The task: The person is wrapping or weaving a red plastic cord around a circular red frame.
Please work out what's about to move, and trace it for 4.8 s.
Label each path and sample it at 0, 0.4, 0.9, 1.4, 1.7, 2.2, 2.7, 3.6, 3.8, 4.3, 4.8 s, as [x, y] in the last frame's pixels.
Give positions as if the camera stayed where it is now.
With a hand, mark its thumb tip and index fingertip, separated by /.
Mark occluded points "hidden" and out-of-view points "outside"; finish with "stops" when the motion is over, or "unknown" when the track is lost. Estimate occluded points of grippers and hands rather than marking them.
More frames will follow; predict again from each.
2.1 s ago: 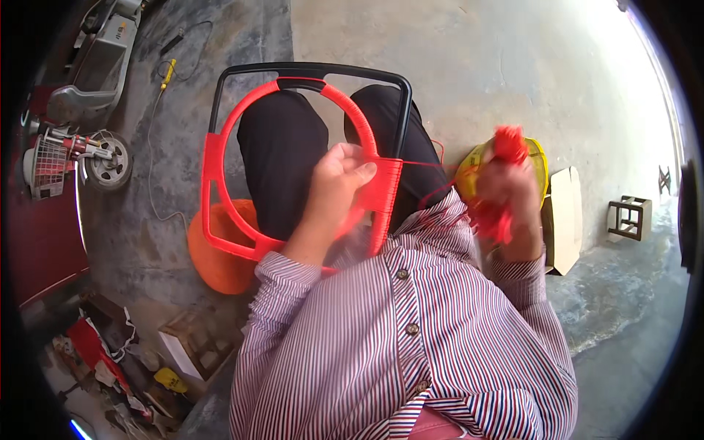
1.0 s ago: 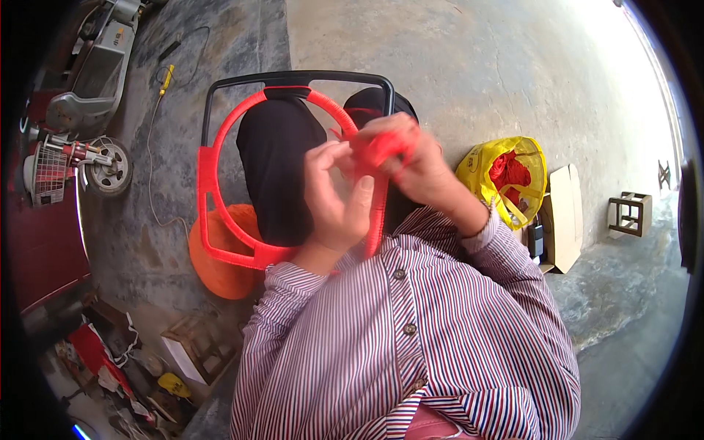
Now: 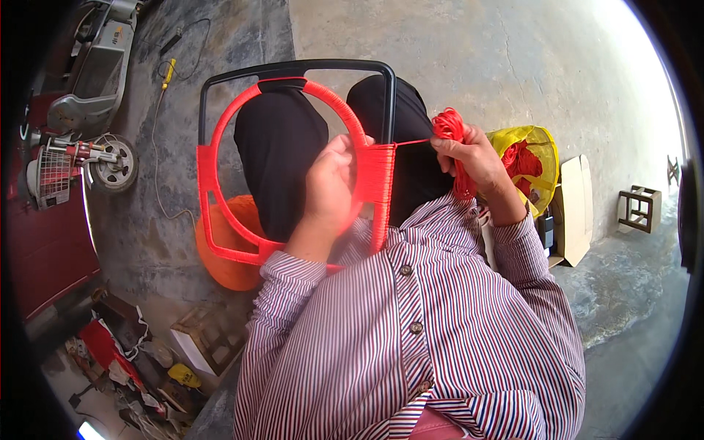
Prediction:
bundle of red plastic cord: [455, 148] [461, 164] [461, 175] [371, 132] [360, 111] [423, 126] [496, 149] [436, 169] [435, 169] [433, 171] [471, 162]
left hand: [345, 155]/[364, 138] [352, 152]/[368, 141] [353, 156]/[366, 145] [341, 141]/[345, 122] [351, 151]/[352, 130] [357, 157]/[370, 137] [354, 142]/[371, 136] [360, 152]/[376, 151] [357, 157]/[371, 157] [360, 153]/[374, 152] [366, 149]/[378, 141]
right hand: [432, 139]/[439, 150] [440, 148]/[445, 162] [440, 159]/[445, 174] [394, 141]/[383, 121] [409, 126]/[420, 104] [446, 142]/[434, 127] [493, 123]/[477, 114] [422, 159]/[416, 141] [421, 160]/[415, 143] [420, 165]/[411, 144] [462, 150]/[453, 133]

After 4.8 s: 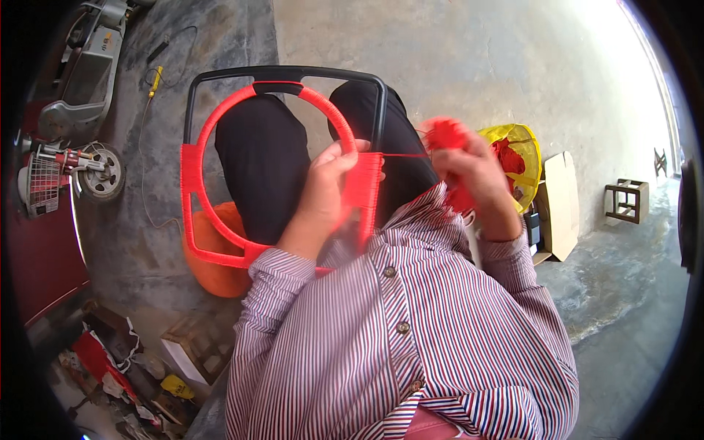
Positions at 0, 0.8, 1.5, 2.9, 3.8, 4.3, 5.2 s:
red and black frame with circular ring: [280, 167] [279, 165] [346, 138] [283, 172] [278, 157] [284, 155] [280, 160]
bundle of red plastic cord: [453, 159] [383, 128] [466, 88] [500, 169] [440, 117] [381, 97] [498, 162]
left hand: [349, 150]/[362, 142] [370, 144]/[371, 150] [451, 140]/[455, 141] [375, 142]/[383, 151] [349, 143]/[354, 137] [334, 138]/[338, 108] [365, 139]/[369, 145]
right hand: [444, 148]/[435, 132] [386, 127]/[389, 91] [453, 93]/[449, 79] [496, 155]/[494, 155] [435, 108]/[434, 104] [381, 92]/[394, 66] [522, 166]/[522, 147]

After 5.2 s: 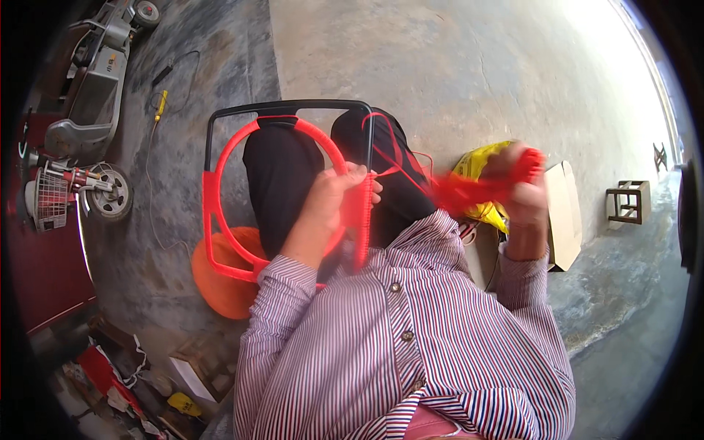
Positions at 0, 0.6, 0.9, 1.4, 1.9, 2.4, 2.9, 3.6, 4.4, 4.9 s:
bundle of red plastic cord: [489, 185] [410, 177] [458, 178] [389, 169] [405, 137] [494, 225] [399, 131] [369, 136] [537, 187] [361, 126]
left hand: [364, 167]/[369, 173] [365, 164]/[369, 173] [358, 167]/[358, 169] [360, 168]/[357, 174] [357, 166]/[354, 172] [336, 156]/[343, 156] [338, 166]/[333, 141] [346, 158]/[360, 144] [355, 159]/[362, 166] [366, 170]/[368, 174]
right hand: [513, 187]/[513, 168] [401, 181]/[399, 168] [450, 166]/[450, 158] [383, 163]/[376, 134] [418, 152]/[413, 138] [495, 206]/[494, 212] [402, 130]/[400, 122] [388, 157]/[395, 148] [545, 178]/[535, 166] [375, 139]/[364, 105]

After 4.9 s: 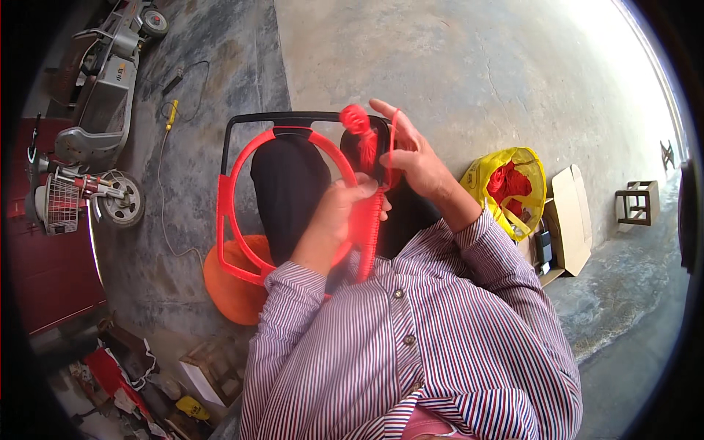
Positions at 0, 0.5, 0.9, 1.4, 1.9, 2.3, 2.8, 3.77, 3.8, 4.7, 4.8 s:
red and black frame with circular ring: [299, 201] [292, 202] [283, 209] [290, 202] [288, 202] [291, 203] [282, 207] [285, 207] [285, 207] [289, 203] [292, 202]
bundle of red plastic cord: [366, 137] [453, 188] [479, 235] [385, 154] [356, 147] [455, 183] [555, 206] [419, 185] [432, 189] [394, 128] [359, 144]
left hand: [372, 181]/[374, 184] [360, 176]/[366, 181] [346, 167]/[361, 167] [338, 175]/[323, 145] [332, 165]/[353, 154] [361, 172]/[371, 175] [351, 164]/[355, 173] [351, 175]/[354, 180] [350, 174]/[353, 180] [345, 179]/[332, 148] [347, 179]/[325, 141]
right hand: [380, 150]/[369, 117] [466, 183]/[452, 168] [477, 220]/[476, 221] [380, 142]/[379, 136] [385, 171]/[392, 159] [480, 162]/[461, 151] [572, 186]/[558, 192] [438, 177]/[430, 164] [451, 178]/[442, 167] [409, 135]/[400, 123] [381, 143]/[373, 133]

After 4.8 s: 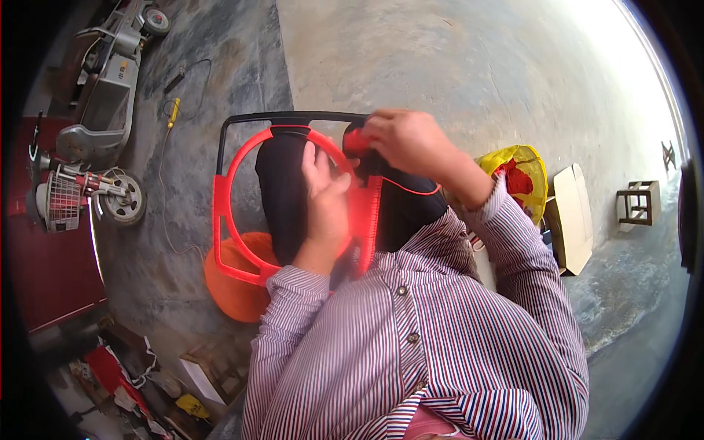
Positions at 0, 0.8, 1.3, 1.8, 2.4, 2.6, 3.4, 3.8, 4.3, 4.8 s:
bundle of red plastic cord: [361, 141] [480, 190] [570, 231] [379, 166] [450, 185] [516, 214] [353, 150] [358, 135] [532, 234] [472, 208]
left hand: [348, 175]/[327, 138] [366, 168]/[377, 175] [346, 156]/[358, 162] [369, 178]/[373, 183] [359, 172]/[362, 179] [349, 169]/[354, 176] [343, 171]/[329, 138] [341, 161]/[365, 153] [364, 171]/[371, 178] [359, 164]/[367, 172]
right hand: [382, 140]/[375, 130] [504, 172]/[483, 165] [583, 209]/[576, 200] [389, 161]/[377, 131] [469, 183]/[448, 156] [528, 198]/[513, 190] [363, 143]/[363, 131] [392, 169]/[395, 151] [555, 217]/[538, 207] [472, 205]/[463, 189]

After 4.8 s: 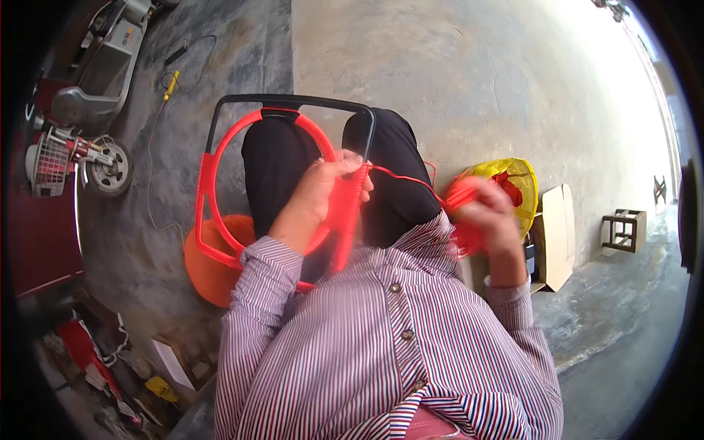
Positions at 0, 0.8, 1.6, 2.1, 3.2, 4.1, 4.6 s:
bundle of red plastic cord: [466, 212] [407, 156] [476, 214] [380, 159] [483, 221] [398, 194] [525, 191]
left hand: [359, 156]/[365, 165] [372, 165]/[372, 169] [351, 156]/[358, 162] [343, 158]/[334, 125] [361, 161]/[368, 170] [346, 148]/[356, 161] [366, 157]/[372, 170]
right hand: [467, 209]/[459, 192] [415, 171]/[416, 157] [479, 188]/[473, 196] [365, 142]/[372, 131] [506, 188]/[487, 190] [381, 181]/[386, 177] [548, 164]/[547, 172]

